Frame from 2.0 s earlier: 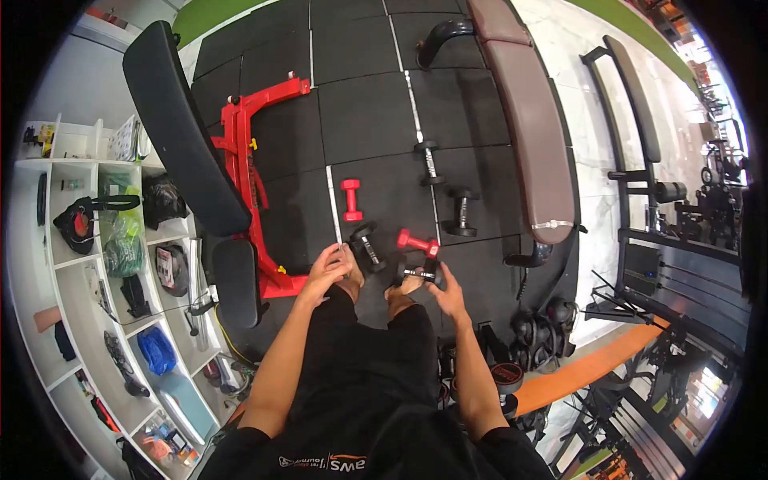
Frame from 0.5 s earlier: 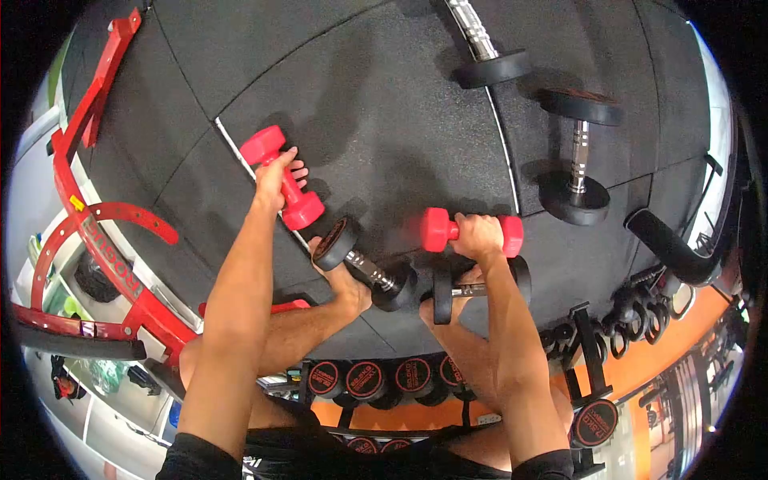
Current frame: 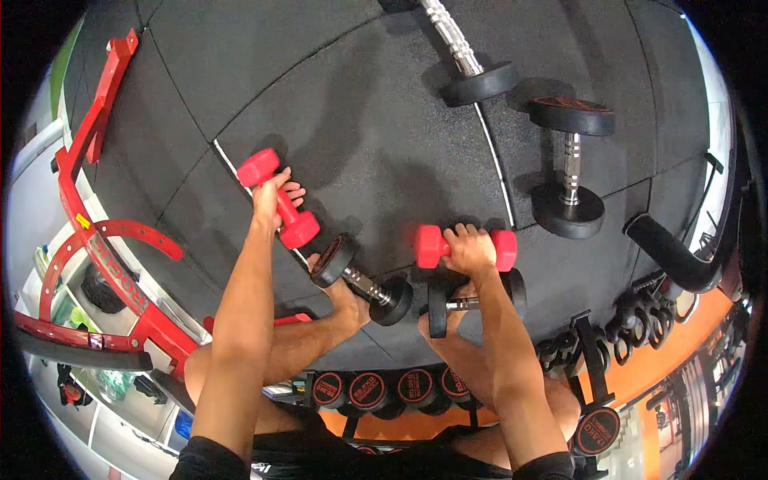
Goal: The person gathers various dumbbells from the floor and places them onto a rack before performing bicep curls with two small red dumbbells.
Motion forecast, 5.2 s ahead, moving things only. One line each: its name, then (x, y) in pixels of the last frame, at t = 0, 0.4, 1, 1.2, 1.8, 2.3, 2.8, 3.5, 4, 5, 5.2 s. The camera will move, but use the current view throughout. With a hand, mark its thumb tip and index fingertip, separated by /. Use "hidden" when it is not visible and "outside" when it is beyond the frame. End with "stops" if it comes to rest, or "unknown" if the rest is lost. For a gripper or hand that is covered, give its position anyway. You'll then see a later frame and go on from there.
red dumbbell: (278, 199) (280, 202) (242, 406) outside hidden hidden hidden hidden hidden outside outside
red dumbbell: (466, 248) (466, 249) (464, 268) (466, 327) hidden hidden hidden hidden outside outside outside
left hand: (288, 168)/(287, 179) (290, 176)/(283, 183) (275, 351)/(266, 355) (304, 428)/(293, 428) unknown
right hand: (446, 258)/(450, 238) (448, 255)/(454, 238) (439, 269)/(449, 254) (435, 324)/(452, 301) unknown

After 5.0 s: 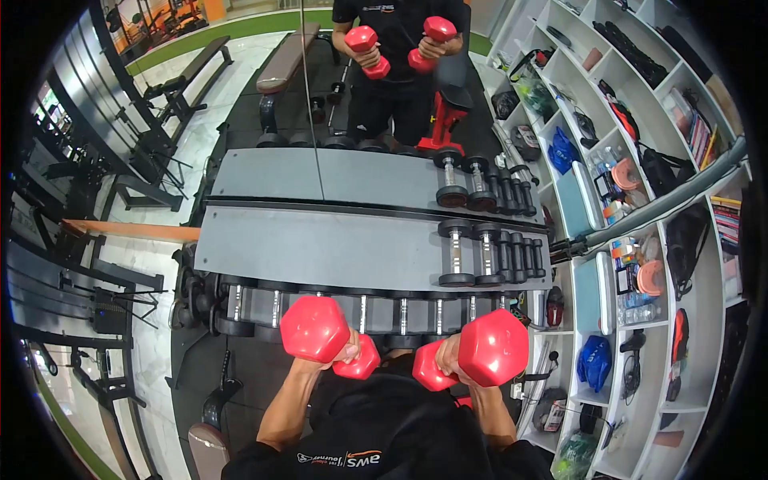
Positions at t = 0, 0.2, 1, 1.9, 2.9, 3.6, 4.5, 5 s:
red dumbbell: (332, 341) (345, 325) (351, 295) (335, 297) (368, 267) (389, 252) (393, 256) (399, 253)
red dumbbell: (468, 355) (469, 339) (441, 275) (424, 254) stops
left hand: (357, 351)/(347, 339) (370, 334)/(360, 320) (371, 289)/(370, 281) (355, 284)/(351, 283) (386, 252)/(383, 252) (404, 237)/(402, 237) (406, 239)/(402, 241) (392, 247)/(383, 242)
right hand: (462, 362)/(462, 345) (460, 344)/(460, 324) (428, 268)/(431, 262) (415, 241)/(417, 246) (414, 236)/(417, 240) stops

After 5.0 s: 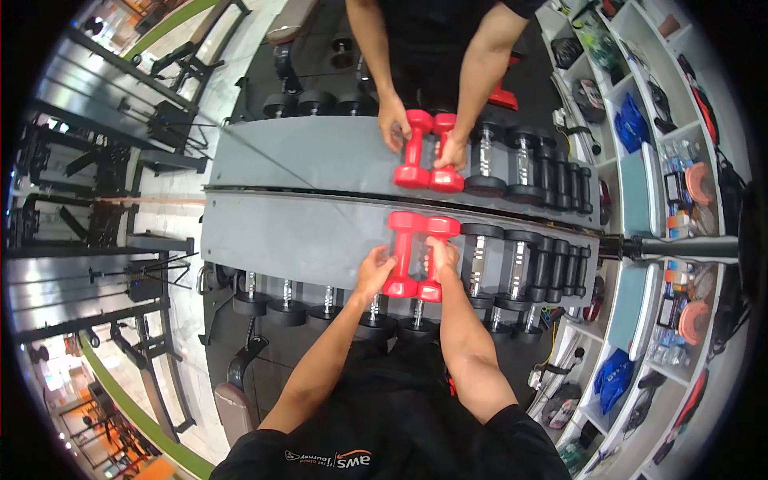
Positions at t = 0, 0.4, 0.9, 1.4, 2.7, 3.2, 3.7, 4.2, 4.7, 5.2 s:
red dumbbell: (436, 259) (439, 258) (416, 258) stops
left hand: (393, 259)/(387, 247) (334, 314)/(331, 303) (324, 334)/(322, 315) (349, 371)/(342, 350) outside/(330, 471) outside outside outside outside outside
right hand: (428, 240)/(431, 246) (427, 243)/(434, 248) (393, 345)/(396, 308) (394, 396)/(380, 366) (350, 473)/(318, 469) outside/(300, 479) outside outside unknown

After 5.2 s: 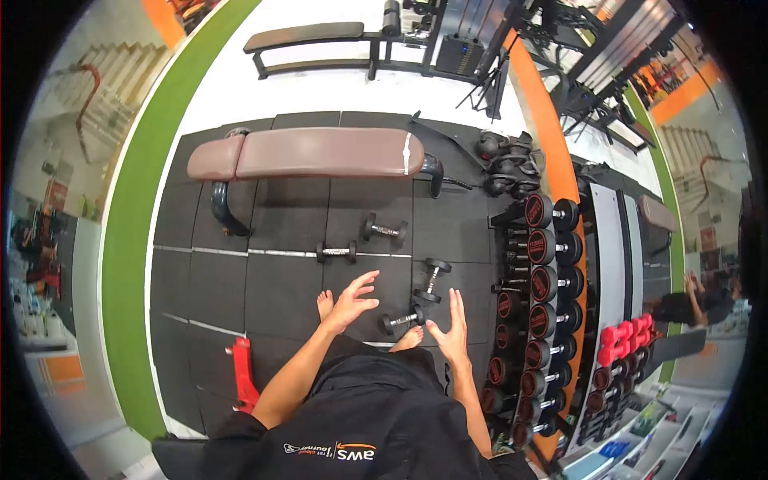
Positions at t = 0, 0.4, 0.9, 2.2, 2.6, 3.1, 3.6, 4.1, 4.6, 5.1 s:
left hand: (377, 304)/(376, 274) (331, 283)/(344, 258) (347, 321)/(367, 298) (328, 263)/(339, 245) (340, 270)/(346, 248) (340, 279)/(346, 253) (340, 270)/(342, 249) (343, 260)/(344, 250) (343, 255)/(339, 251) (331, 252)/(328, 252)
right hand: (429, 323)/(454, 290) (361, 324)/(392, 297) (364, 366)/(402, 353) (355, 332)/(392, 333) (374, 325)/(404, 317) (381, 310)/(406, 303) (377, 303)/(399, 299) (379, 300)/(400, 296) (408, 305)/(411, 320) (409, 308)/(406, 311)

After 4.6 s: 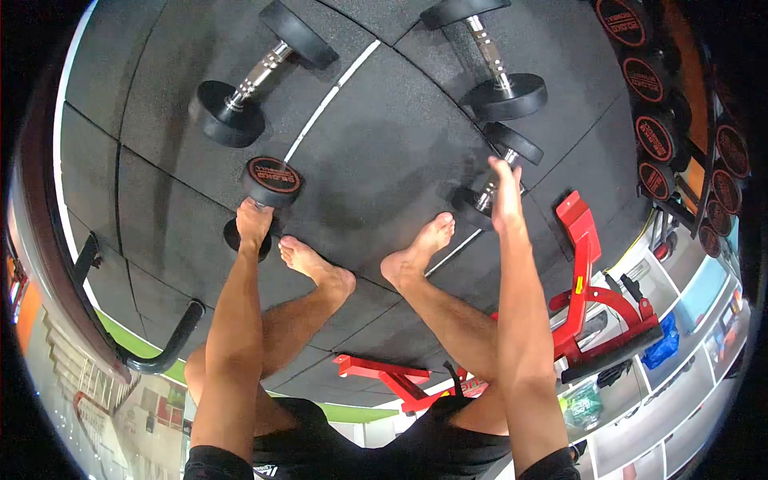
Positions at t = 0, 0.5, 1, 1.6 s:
small black dumbbell with chrome handle: (260, 206) (256, 214) (264, 213) (386, 130)
left hand: (272, 201)/(259, 203) (258, 206)/(256, 212) (277, 204)/(270, 206) (406, 124)/(403, 133)
right hand: (493, 160)/(512, 167) (487, 145)/(486, 156) (493, 151)/(494, 159) (496, 149)/(494, 160)

